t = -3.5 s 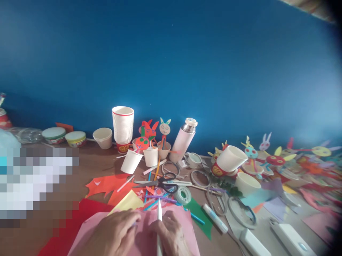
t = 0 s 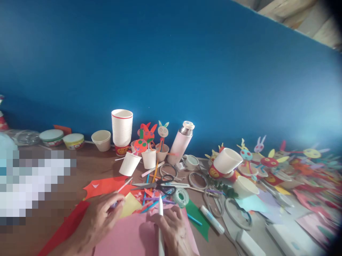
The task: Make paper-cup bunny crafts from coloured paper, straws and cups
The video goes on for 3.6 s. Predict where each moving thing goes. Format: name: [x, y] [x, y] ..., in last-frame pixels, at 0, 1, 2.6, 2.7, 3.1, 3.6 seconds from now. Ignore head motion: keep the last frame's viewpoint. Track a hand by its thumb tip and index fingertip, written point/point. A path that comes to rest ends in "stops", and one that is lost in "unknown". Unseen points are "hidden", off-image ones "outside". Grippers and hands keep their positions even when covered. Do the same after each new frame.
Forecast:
white marker pen: [161, 227] [157, 224] [156, 224] [156, 224] [158, 223] [154, 229]
purple marker cap: [114, 204] [110, 206] [115, 209] [121, 226] [125, 231] [126, 233]
left hand: [124, 201]/[123, 206] [114, 211]/[112, 217] [128, 214]/[122, 223] [124, 230]/[125, 239] [128, 237]/[130, 245] [135, 233]/[136, 243]
right hand: [156, 228]/[149, 218] [150, 227]/[147, 218] [151, 232]/[145, 216] [153, 228]/[145, 214] [155, 226]/[146, 212] [144, 225]/[142, 224]

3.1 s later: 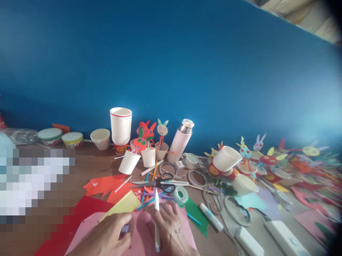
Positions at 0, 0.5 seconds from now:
white marker pen: [157, 220] [153, 226]
left hand: [127, 234]/[130, 242] [135, 230]/[136, 240]
right hand: [154, 224]/[145, 210] [144, 223]/[141, 221]

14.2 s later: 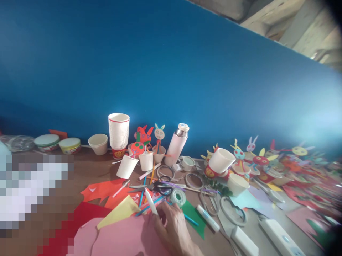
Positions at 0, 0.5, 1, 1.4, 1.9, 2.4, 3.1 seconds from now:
white marker pen: [154, 211] [157, 209] [157, 213] [151, 220] [154, 218] [151, 223] [150, 220]
purple marker cap: hidden hidden [117, 203] [120, 204] [125, 212] [126, 218] [128, 215]
right hand: [158, 216]/[159, 220] [160, 214]/[161, 219] [163, 217]/[159, 221] [160, 227]/[155, 227] [166, 223]/[160, 224] [162, 228]/[158, 230] [162, 225]/[158, 228]

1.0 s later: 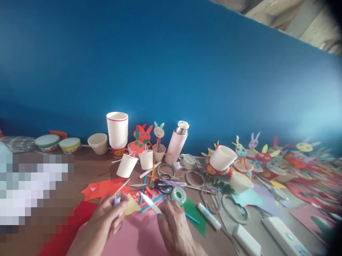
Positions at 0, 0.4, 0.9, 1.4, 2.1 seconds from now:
white marker pen: [158, 211] [151, 219] [154, 216] [151, 222] [150, 219]
purple marker cap: [116, 202] [119, 203] [125, 210] [126, 217] [128, 214]
left hand: [127, 201]/[127, 204] [126, 193]/[129, 194] [130, 211]/[137, 201] [128, 216]/[138, 206] [134, 218]/[136, 217]
right hand: [163, 216]/[159, 219] [160, 225]/[155, 226] [166, 221]/[160, 223] [162, 226]/[158, 229] [162, 224]/[158, 226]

